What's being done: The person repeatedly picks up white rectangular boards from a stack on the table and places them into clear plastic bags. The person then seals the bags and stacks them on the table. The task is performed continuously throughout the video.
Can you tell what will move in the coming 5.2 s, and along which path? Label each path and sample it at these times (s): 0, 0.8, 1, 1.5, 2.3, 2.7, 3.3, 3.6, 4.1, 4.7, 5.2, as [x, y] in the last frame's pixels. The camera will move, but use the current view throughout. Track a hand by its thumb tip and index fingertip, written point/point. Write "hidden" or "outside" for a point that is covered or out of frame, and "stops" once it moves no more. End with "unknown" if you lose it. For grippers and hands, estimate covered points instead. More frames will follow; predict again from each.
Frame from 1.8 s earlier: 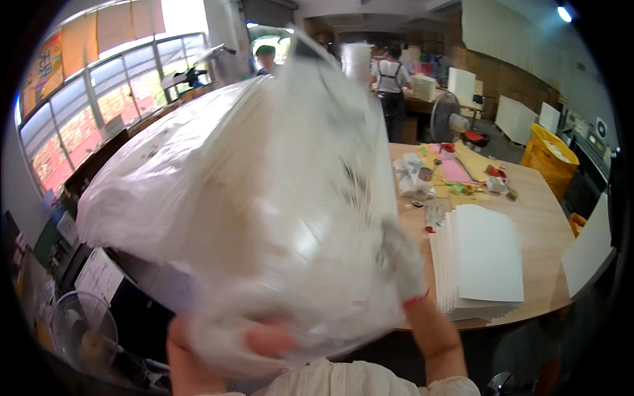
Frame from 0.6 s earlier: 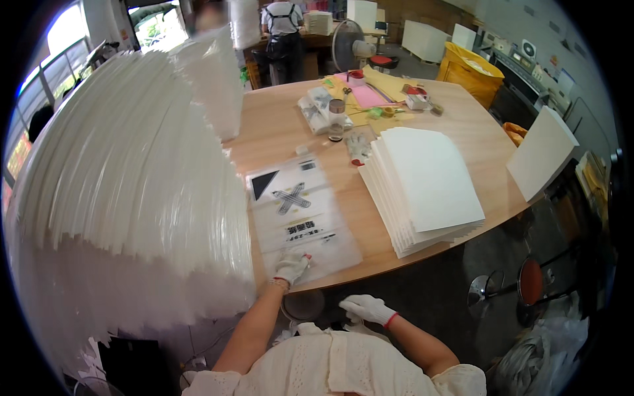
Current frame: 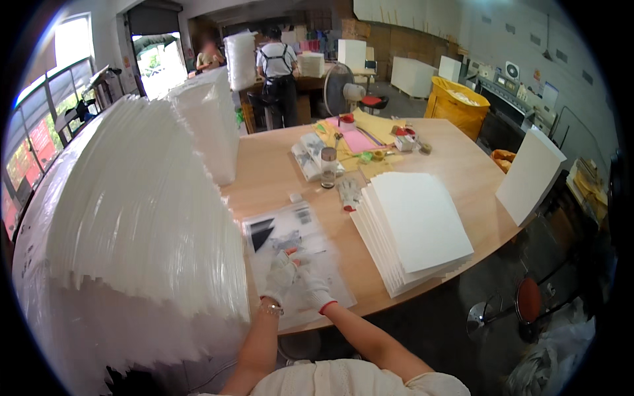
clear printed plastic bag: [295, 265] [300, 286] [300, 286] [295, 284] [310, 263] [309, 277] [319, 309] [318, 300] [74, 285] [33, 231] [60, 183]
white paper board: [424, 220] [425, 228] [391, 283] [391, 281] [328, 303] [317, 308] [319, 309] [317, 296] [61, 252] [35, 220] [65, 172]
left hand: [295, 264]/[295, 255] [364, 302]/[369, 294] [356, 308]/[360, 302] [313, 296]/[303, 278] [320, 302]/[325, 291] [278, 301]/[274, 297] [292, 362]/[289, 359] [303, 346]/[304, 345] unknown
right hand: [301, 283]/[302, 277] [414, 260]/[412, 254] [407, 312]/[398, 310] [380, 318]/[388, 304] [350, 277]/[359, 271] [354, 293]/[361, 289] [361, 351]/[362, 347] [374, 322]/[370, 322] [216, 185]/[185, 167] [104, 82]/[102, 68] [118, 110]/[116, 110]

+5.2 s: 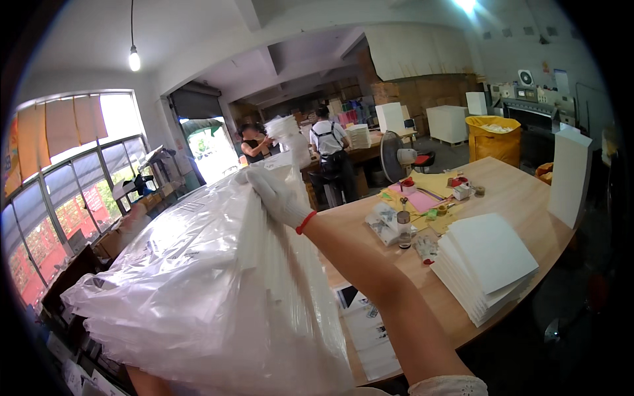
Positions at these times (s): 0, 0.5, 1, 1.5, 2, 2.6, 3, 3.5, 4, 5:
clear printed plastic bag: [369, 335] [369, 335] [390, 314] [393, 314] [401, 323] [405, 328] [405, 328] [402, 326] [398, 326] [414, 332]
white paper board: [493, 250] [493, 250] [493, 250] [493, 250] [493, 250] [501, 252] [488, 316] [449, 349] [415, 347] [418, 325]
left hand: [125, 247]/[114, 223] [294, 389]/[275, 377] [401, 354]/[397, 353] [382, 324]/[383, 325] [397, 311]/[392, 300] [469, 327]/[473, 322] [461, 371]/[464, 354] [434, 335]/[429, 323] [394, 349]/[394, 343] [420, 361]/[417, 358]
right hand: [253, 180]/[243, 181] outside [438, 375]/[436, 375] [413, 337]/[417, 338] [404, 350]/[401, 342] [487, 293]/[487, 288] [498, 335]/[490, 328] [475, 368]/[474, 364] [441, 322]/[444, 316] [445, 356]/[439, 354]

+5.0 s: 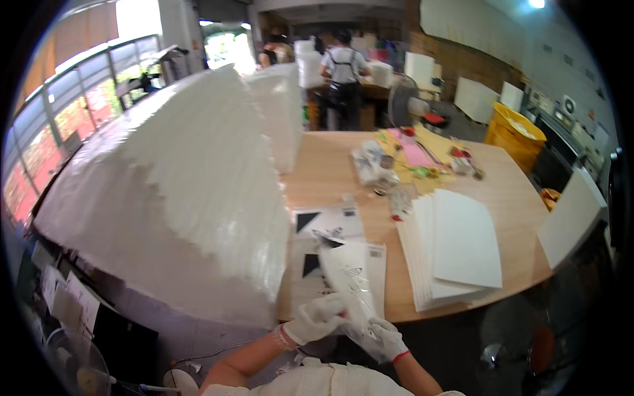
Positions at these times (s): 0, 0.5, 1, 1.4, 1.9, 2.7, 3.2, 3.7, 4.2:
clear printed plastic bag: [352, 287] [131, 95] hidden hidden hidden hidden hidden hidden hidden
white paper board: [352, 282] [136, 77] hidden hidden hidden hidden hidden hidden hidden
clear printed plastic bag: [315, 277] [315, 277] [315, 277] [336, 280] [340, 274] [340, 269] [338, 278] [337, 285] [333, 279]
right hand: [377, 327]/[373, 321] [226, 71]/[209, 74] [313, 219]/[286, 207] [396, 326]/[390, 325] [374, 344]/[370, 341] [374, 346]/[370, 343] [379, 341]/[375, 339] [353, 343]/[348, 342] [366, 298]/[369, 293]

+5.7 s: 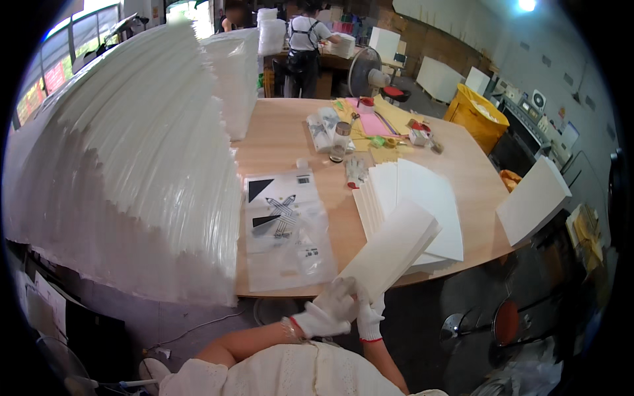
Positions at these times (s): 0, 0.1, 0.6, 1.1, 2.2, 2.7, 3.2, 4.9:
clear printed plastic bag: [290, 247] [288, 247] [303, 223] [305, 242] [260, 185] [49, 135] hidden hidden
white paper board: [386, 255] [383, 258] [327, 264] [309, 278] [260, 170] [36, 130] hidden hidden
clear printed plastic bag: [280, 190] [280, 190] [280, 190] [280, 190] [280, 190] [280, 190] [282, 232] [286, 236]
white paper board: [434, 198] [434, 198] [434, 198] [434, 198] [434, 198] [434, 198] [434, 198] [396, 248]
left hand: [341, 313]/[347, 285] [315, 272]/[314, 253] [334, 270]/[335, 258] [267, 265]/[263, 259] [255, 341]/[251, 325] unknown
right hand: [360, 293]/[367, 282] [364, 293]/[373, 280] [340, 267]/[348, 255] [342, 259]/[349, 248] [323, 237]/[316, 218] [51, 126]/[67, 105] [326, 280]/[320, 282] [369, 290]/[370, 283]

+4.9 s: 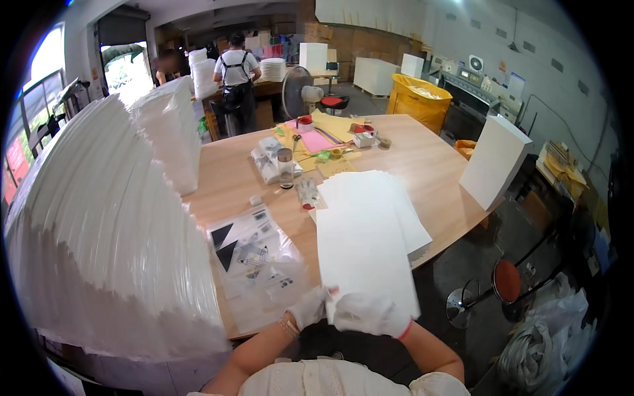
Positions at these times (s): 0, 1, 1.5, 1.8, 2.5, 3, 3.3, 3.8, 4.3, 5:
clear printed plastic bag: [263, 272] [276, 266] [279, 275] [288, 304] [281, 287] [39, 136] hidden hidden hidden hidden
white paper board: [365, 259] [296, 296] [292, 305] [287, 305] [278, 283] [23, 141] hidden hidden hidden hidden
clear printed plastic bag: [238, 226] [238, 226] [238, 226] [238, 226] [238, 226] [238, 226] [238, 226] [261, 264] [259, 265] [274, 274]
white paper board: [381, 190] [381, 190] [381, 190] [381, 190] [381, 190] [381, 190] [381, 190] [381, 190] [381, 190] [387, 217]
left hand: [334, 292]/[341, 290] [302, 297]/[299, 282] [251, 314]/[248, 311] [266, 355]/[266, 352] [287, 331]/[284, 327] unknown
right hand: [354, 304]/[353, 297] [330, 284]/[337, 271] [328, 293]/[328, 287] [339, 337]/[333, 327] [314, 315]/[309, 308] [64, 97]/[58, 123] [101, 278]/[87, 278] [321, 317]/[317, 322] [287, 288]/[287, 276] [381, 256]/[383, 243]

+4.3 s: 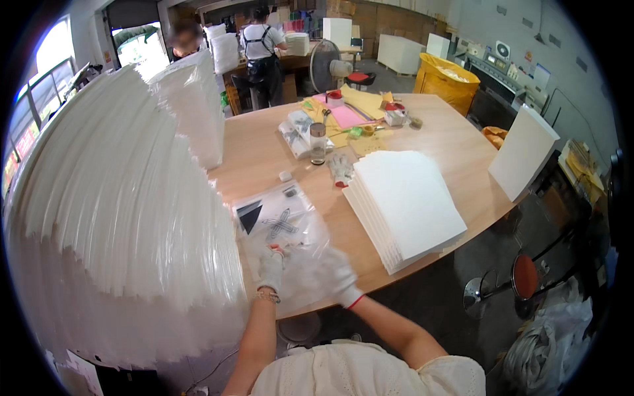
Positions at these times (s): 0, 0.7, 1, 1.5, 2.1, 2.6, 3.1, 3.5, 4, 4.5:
clear printed plastic bag: [283, 247] [304, 258] [289, 267] [291, 264] [296, 245] [306, 247] [313, 287] [311, 274] [247, 217] [36, 208]
white paper board: [413, 202] [420, 200] [395, 250] [383, 255] [325, 286] [319, 296] [313, 290] [310, 264] [240, 216] [32, 202]
left hand: [280, 246]/[282, 245] [314, 276]/[310, 265] [361, 284]/[366, 279] [341, 305]/[338, 281] [329, 276]/[326, 265] [271, 270]/[272, 265] [287, 339]/[283, 337] [283, 345]/[284, 345] [292, 391]/[291, 376] unknown
right hand: [314, 271]/[314, 259] [412, 240]/[414, 226] [378, 307]/[376, 294] [376, 294]/[381, 280] [354, 267]/[357, 257] [351, 271]/[349, 255] [363, 320]/[357, 305] [374, 335]/[367, 322] [312, 259]/[301, 243] [57, 217]/[37, 180]

